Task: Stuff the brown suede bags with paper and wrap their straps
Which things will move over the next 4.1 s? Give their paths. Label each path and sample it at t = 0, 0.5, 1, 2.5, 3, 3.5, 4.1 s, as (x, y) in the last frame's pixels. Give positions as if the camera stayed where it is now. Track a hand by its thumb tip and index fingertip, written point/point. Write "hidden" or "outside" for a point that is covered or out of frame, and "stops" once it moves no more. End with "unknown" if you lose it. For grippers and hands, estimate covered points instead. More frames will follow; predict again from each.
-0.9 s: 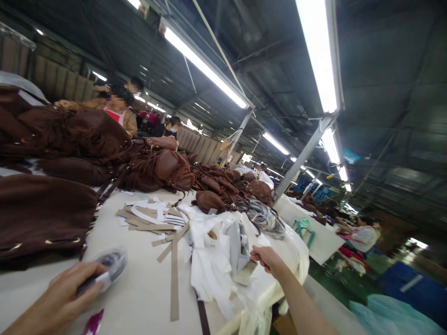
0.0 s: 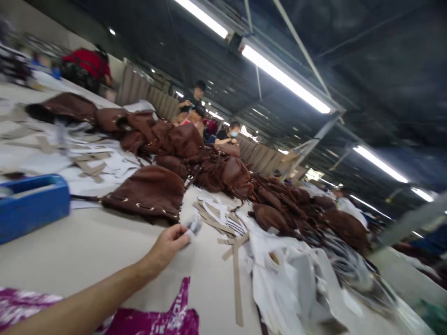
coiled strap in clear plastic: (191, 228) (191, 237) (190, 235) (192, 245) (175, 277) (189, 235) (221, 231)
brown suede fringed bag: (148, 194) (148, 194) (148, 194) (148, 194) (148, 194) (160, 197) (172, 194)
brown strap with metal clasp: (84, 198) (84, 198) (84, 198) (84, 198) (84, 198) (78, 199) (108, 218)
left hand: (191, 236)/(186, 239) (188, 245)/(188, 244) (186, 247)/(187, 246) (191, 253)/(189, 260) (159, 264)/(173, 260) (138, 199)/(137, 196) (134, 217)/(136, 220)

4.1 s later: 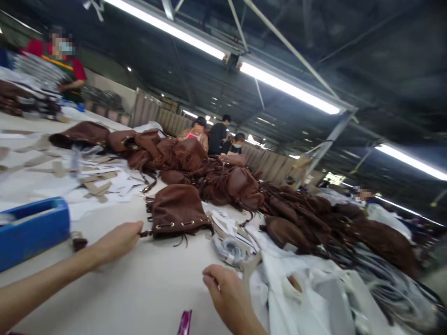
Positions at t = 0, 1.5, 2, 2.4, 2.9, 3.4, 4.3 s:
brown strap with metal clasp: (112, 240) (98, 278) (98, 278) (98, 278) (90, 275) (90, 319) (99, 327)
left hand: (138, 238)/(141, 241) outside outside unknown
right hand: (211, 278)/(205, 282) outside unknown

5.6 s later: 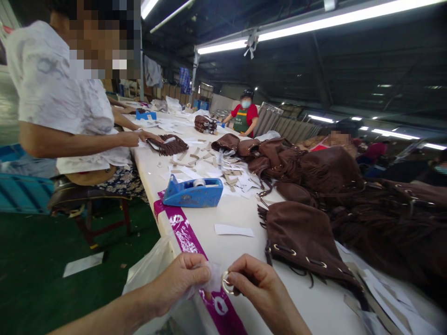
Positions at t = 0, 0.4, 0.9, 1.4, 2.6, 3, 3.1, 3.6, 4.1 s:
brown strap with metal clasp: (237, 282) (238, 282) (231, 291) (238, 306) (252, 310) (259, 302) (260, 299) (286, 317) (294, 315)
clear plastic sleeve: (208, 279) (212, 288) (209, 313) (216, 327) outside (233, 332) (234, 330) outside outside
left hand: (214, 276)/(204, 282) (221, 283)/(215, 290) (226, 306)/(219, 319) (239, 315)/(227, 334) (255, 324)/(251, 314) (271, 319)/(266, 301) (271, 312)/(269, 296) outside/(283, 317) (300, 331)/(287, 312)
right hand: (227, 275)/(229, 284) (227, 276)/(228, 284) (226, 286)/(220, 283) (243, 309)/(236, 311) (262, 307)/(257, 300) (259, 291)/(262, 285) (260, 287)/(263, 282) outside outside

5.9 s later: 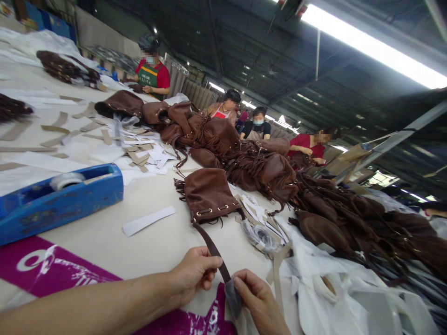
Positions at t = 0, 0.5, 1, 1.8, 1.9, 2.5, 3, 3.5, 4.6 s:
brown suede fringed bag: (210, 195) (208, 198) (209, 203) (212, 207) (211, 205) (209, 198) (211, 195) (212, 196) (213, 201)
brown strap with metal clasp: (219, 262) (221, 261) (219, 264) (211, 254) (210, 256) (239, 290) (225, 280) (239, 286) (256, 243)
clear plastic sleeve: (235, 300) (230, 273) (226, 275) (213, 263) (210, 266) (242, 301) (225, 285) (240, 288) (259, 242)
left hand: (226, 262)/(215, 261) (217, 253)/(212, 268) (213, 255)/(209, 260) (206, 246)/(212, 246) (204, 243)/(210, 244) (218, 256)/(230, 253) (214, 232)/(222, 236) (217, 232)/(223, 237) (248, 254)/(241, 267)
right hand: (234, 277)/(233, 290) (228, 256)/(229, 271) (228, 257)/(231, 271) (215, 243)/(215, 251) (210, 244)/(214, 246) (210, 221)/(208, 223) (241, 246)/(231, 263) (252, 323)/(239, 317) (255, 252)/(250, 238)

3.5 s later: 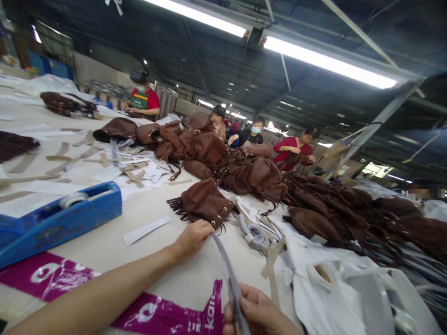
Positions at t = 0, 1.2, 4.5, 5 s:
brown suede fringed bag: (205, 203) (207, 208) (186, 204) (205, 207)
brown strap with metal clasp: (230, 276) (241, 236) (215, 240) (227, 268)
clear plastic sleeve: (230, 278) (243, 234) (216, 242) (227, 268)
tan paper strip: hidden hidden (197, 204) (240, 252)
left hand: (210, 233)/(216, 237) (234, 246)/(231, 260) (215, 235)/(212, 240) (226, 257)/(222, 263)
right hand: (238, 301)/(229, 301) (238, 241)/(236, 232) (187, 193)/(191, 198) (233, 252)/(237, 263)

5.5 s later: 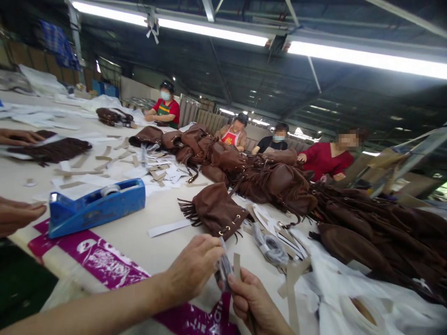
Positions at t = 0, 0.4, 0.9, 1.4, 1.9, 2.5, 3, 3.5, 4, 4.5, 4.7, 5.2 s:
brown suede fringed bag: (219, 211) (215, 214) (214, 216) (212, 217) (214, 217) (210, 216) stops
brown strap with metal clasp: (223, 270) (206, 263) (201, 261) (194, 264) (193, 263) (190, 260) (188, 257) (185, 255) (184, 252) (185, 255) (180, 254) (174, 252)
clear plastic sleeve: (223, 270) (206, 261) (201, 260) (194, 264) (193, 263) (190, 260) (188, 257) (185, 255) (184, 252) (185, 255) (181, 256) (175, 253)
tan paper strip: (239, 279) (217, 277) (212, 280) (219, 305) (212, 308) (198, 299) (188, 281) (188, 271) (194, 271) (180, 253) (178, 250) (177, 242)
left hand: (219, 265)/(226, 264) (205, 274)/(204, 286) (205, 262)/(201, 278) (197, 261)/(192, 276) (190, 266)/(186, 269) (182, 268)/(184, 270) (180, 263)/(177, 236) (179, 262)/(181, 252) (179, 259)/(180, 251) (177, 264)/(185, 242) (175, 265)/(186, 235) (170, 258)/(176, 236)
right hand: (228, 273)/(226, 280) (201, 278)/(201, 275) (200, 279)/(197, 281) (208, 295)/(215, 300) (199, 292)/(202, 295) (185, 276)/(198, 272) (183, 265)/(196, 260) (183, 260)/(193, 253) (196, 277)/(199, 264) (186, 253)/(185, 258) (182, 251)/(181, 256) (178, 246)/(181, 250)

